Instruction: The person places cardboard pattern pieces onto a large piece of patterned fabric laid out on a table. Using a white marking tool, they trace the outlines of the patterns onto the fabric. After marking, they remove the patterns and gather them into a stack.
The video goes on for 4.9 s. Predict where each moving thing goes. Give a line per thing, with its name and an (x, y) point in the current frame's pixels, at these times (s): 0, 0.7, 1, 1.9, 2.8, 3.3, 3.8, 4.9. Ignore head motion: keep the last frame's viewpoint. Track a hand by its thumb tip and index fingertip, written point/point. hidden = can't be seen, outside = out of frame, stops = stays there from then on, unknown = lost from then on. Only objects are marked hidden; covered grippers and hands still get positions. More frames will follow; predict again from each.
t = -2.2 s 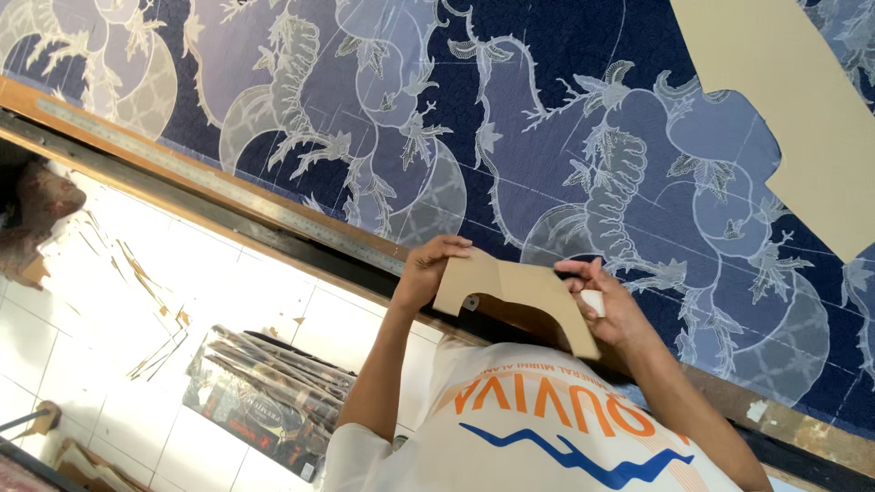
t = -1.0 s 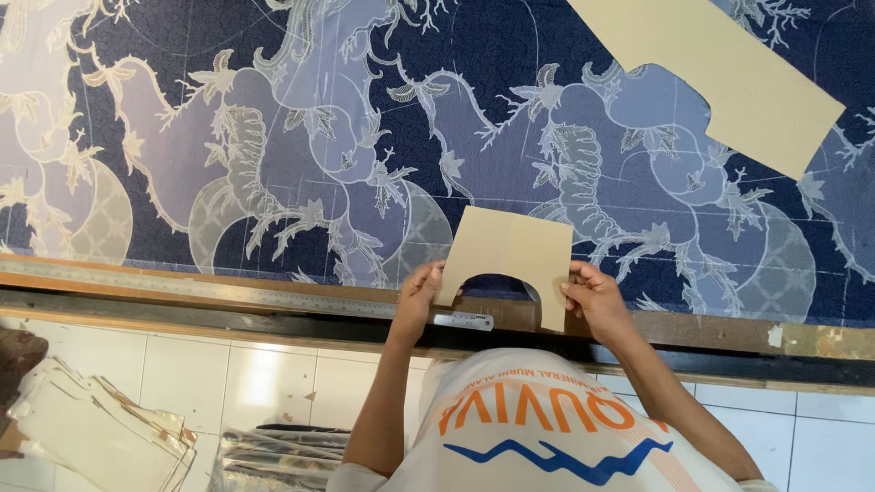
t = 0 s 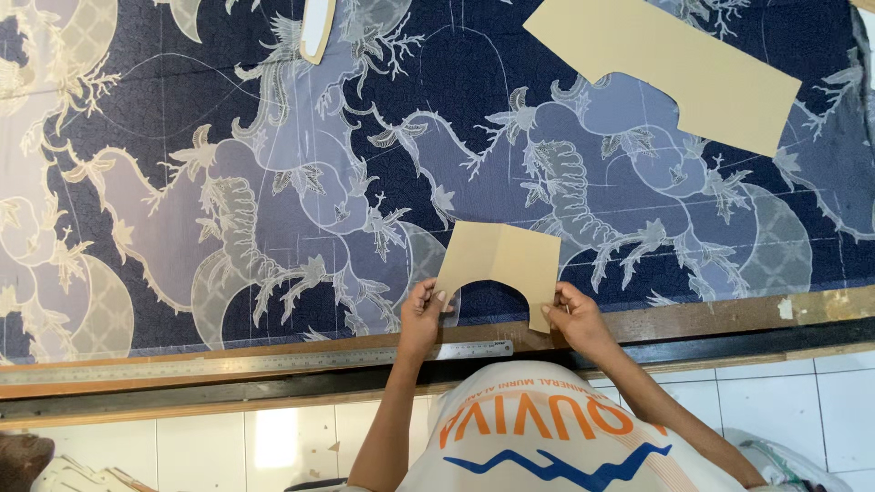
small arched cardboard pattern piece: (500, 256) (534, 236) (531, 232) (454, 139) (283, 14) (283, 14) hidden hidden
long notched cardboard pattern piece: (667, 63) (667, 63) (667, 63) (667, 63) (667, 63) (667, 63) (660, 60) (653, 114)
left hand: (443, 291)/(445, 278) (434, 324)/(435, 311) (436, 330)/(436, 313) (401, 315)/(393, 299) (394, 310)/(387, 295) (404, 307)/(398, 295) (525, 286)/(518, 272) (564, 168)/(537, 155)
right hand: (543, 308)/(538, 291) (568, 290)/(571, 273) (565, 287)/(569, 271) (502, 187)/(496, 163) (397, 67)/(394, 55) (717, 155)/(729, 151) (734, 132)/(789, 115) (795, 111)/(796, 110)

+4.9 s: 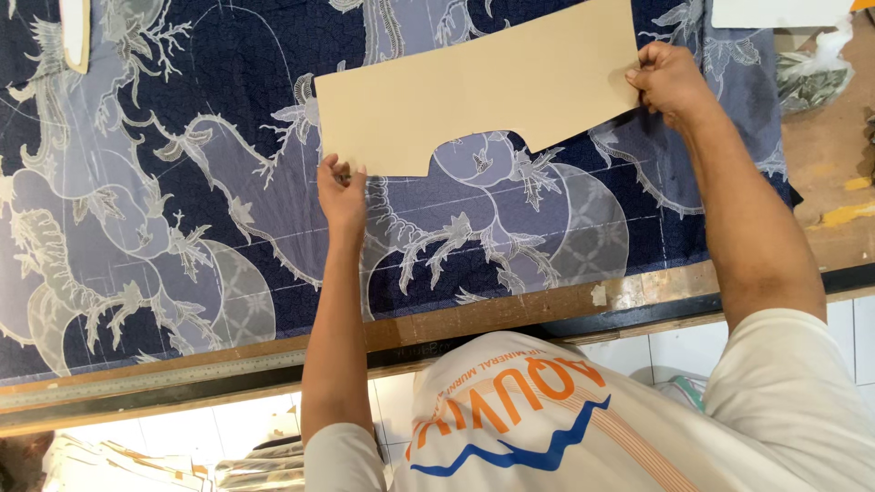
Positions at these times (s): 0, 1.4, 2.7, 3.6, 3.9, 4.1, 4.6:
long notched cardboard pattern piece: (476, 87) (453, 98) stops
left hand: (362, 169)/(337, 156) (355, 166)/(308, 143) (353, 169)/(315, 147) (354, 171)/(316, 149) (353, 170)/(318, 150) (355, 171)/(322, 149) (358, 170)/(368, 147)
right hand: (626, 72)/(627, 70) (599, 80)/(608, 73) (602, 84)/(610, 72) (599, 85)/(608, 73) (601, 86)/(609, 70) (598, 86)/(607, 70) (604, 79)/(617, 66)

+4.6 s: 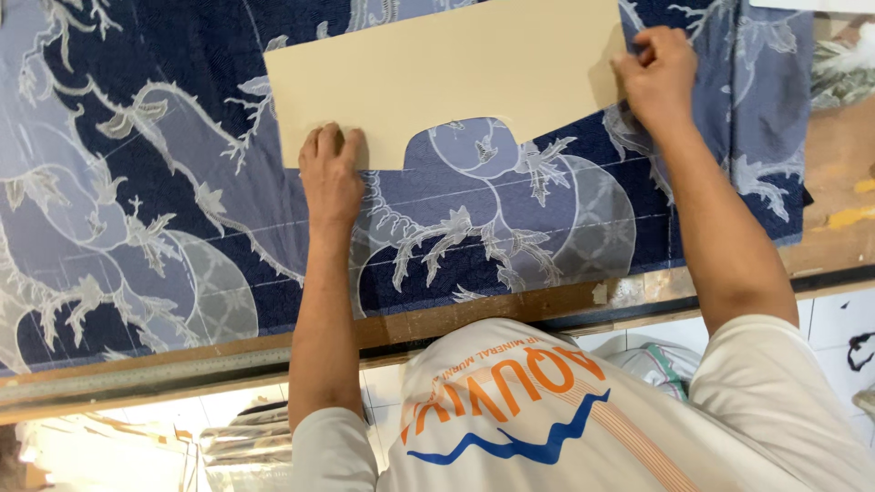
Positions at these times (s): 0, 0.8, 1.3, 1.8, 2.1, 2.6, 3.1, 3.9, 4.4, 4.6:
long notched cardboard pattern piece: (446, 74) (441, 74) (428, 75) (429, 75) (429, 75) (432, 70) (436, 65) (442, 70) stops
white tailor's chalk: hidden (425, 149) (416, 147) (417, 147) (397, 165) (402, 143) (412, 136) (429, 124) (503, 94) (513, 96)
left hand: (343, 158)/(355, 132) (388, 163)/(402, 138) (392, 165)/(401, 141) (389, 164)/(401, 143) (390, 162)/(402, 139) (392, 166)/(402, 138) (399, 165)/(402, 128) (405, 153)/(418, 126) (418, 146)/(424, 119) (437, 125)/(450, 98)
right hand: (623, 60)/(639, 46) (422, 148)/(431, 141) (413, 149)/(418, 138) (419, 155)/(415, 138) (411, 173)/(399, 163) (429, 148)/(410, 141) (424, 146)/(418, 135) (461, 133)/(444, 121) (516, 99)/(511, 87) (524, 101)/(522, 91)

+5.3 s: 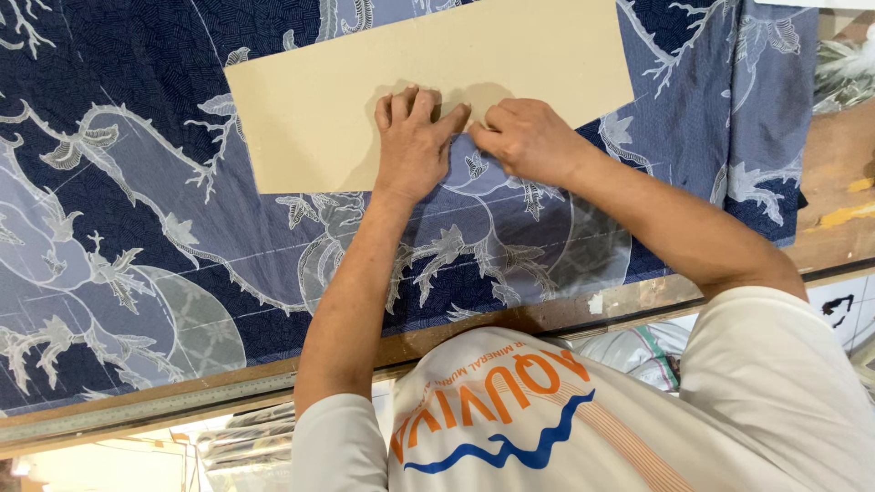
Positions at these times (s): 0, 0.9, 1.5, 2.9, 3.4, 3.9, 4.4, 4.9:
white tailor's chalk: hidden (511, 151) (528, 158) (633, 83) (523, 157) (512, 165) (624, 81) (625, 55)
left hand: (448, 133)/(466, 110) (489, 129)/(469, 119) (498, 139)/(493, 117) (497, 138)/(488, 112) (514, 176)/(510, 137) (513, 179)/(507, 138) (495, 170)/(494, 130) (290, 170)/(238, 161)
right hand: (491, 144)/(475, 128) (515, 157)/(512, 143) (548, 161)/(538, 152) (636, 81)/(643, 81) (548, 166)/(533, 153) (528, 178)/(523, 163) (631, 82)/(644, 82) (627, 49)/(635, 52)

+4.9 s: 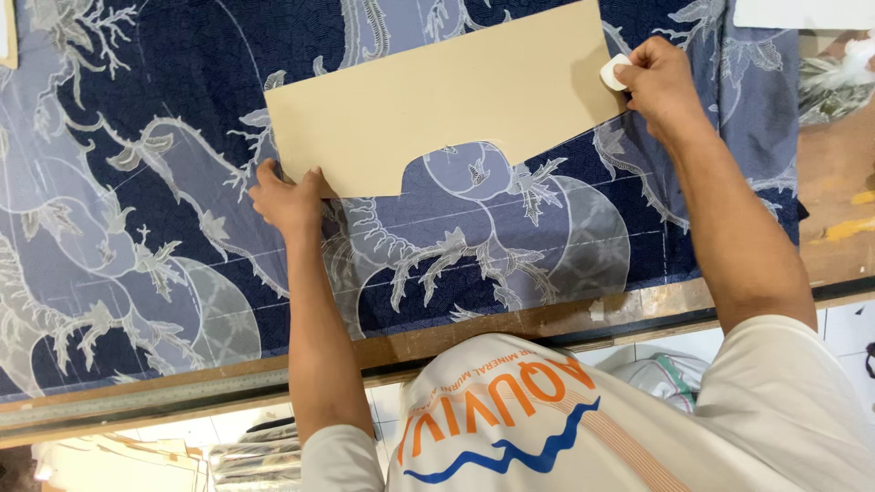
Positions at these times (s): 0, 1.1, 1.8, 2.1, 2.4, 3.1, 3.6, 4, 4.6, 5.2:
long notched cardboard pattern piece: (446, 98) outside outside outside stops
white tailor's chalk: (615, 72) outside (687, 131) (618, 183) (580, 245) (536, 155) (483, 136) (486, 132) (489, 127) (535, 142)
left hand: (312, 175)/(268, 167) (293, 300)/(290, 291) (353, 350)/(342, 342) (376, 350)/(361, 334) (395, 362)/(380, 337) (410, 298)/(400, 275) (496, 168)/(460, 123) (497, 172)/(464, 124) (499, 171)/(465, 121) (494, 170)/(452, 119)
right hand: (617, 67)/(625, 69) outside (857, 9)/outside (627, 189)/(637, 180) (579, 243)/(580, 242) (535, 161)/(536, 146) (497, 143)/(484, 133) (501, 157)/(485, 140) (493, 132)/(490, 117) (537, 147)/(535, 129)

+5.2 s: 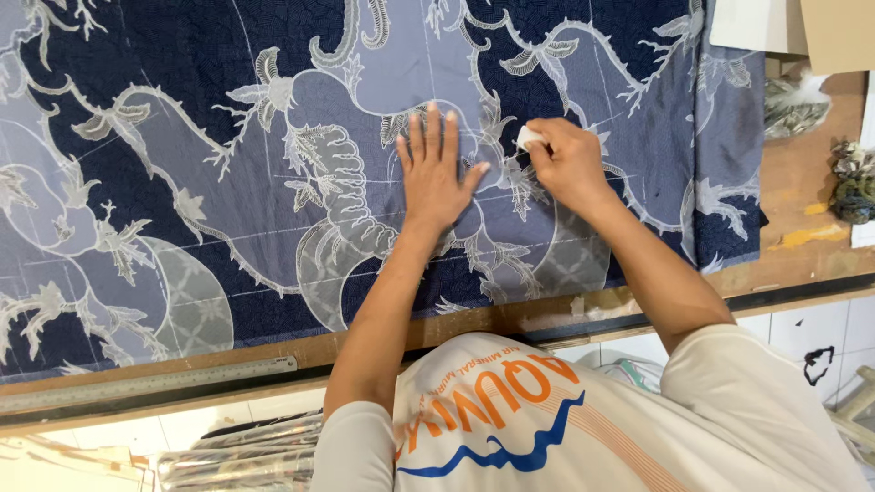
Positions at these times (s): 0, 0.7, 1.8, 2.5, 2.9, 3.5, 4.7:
white tailor's chalk: (529, 137) (385, 147) hidden (463, 279) (340, 352) (123, 465) hidden
left hand: (486, 163)/(448, 110) (412, 178)/(368, 129) (416, 180)/(368, 132) (387, 262)/(354, 228) (303, 422)/(286, 402) outside outside
right hand: (531, 141)/(530, 123) (394, 153)/(382, 139) (401, 168)/(381, 152) (464, 278)/(457, 267) (334, 347)/(332, 340) (116, 470)/(116, 461) outside

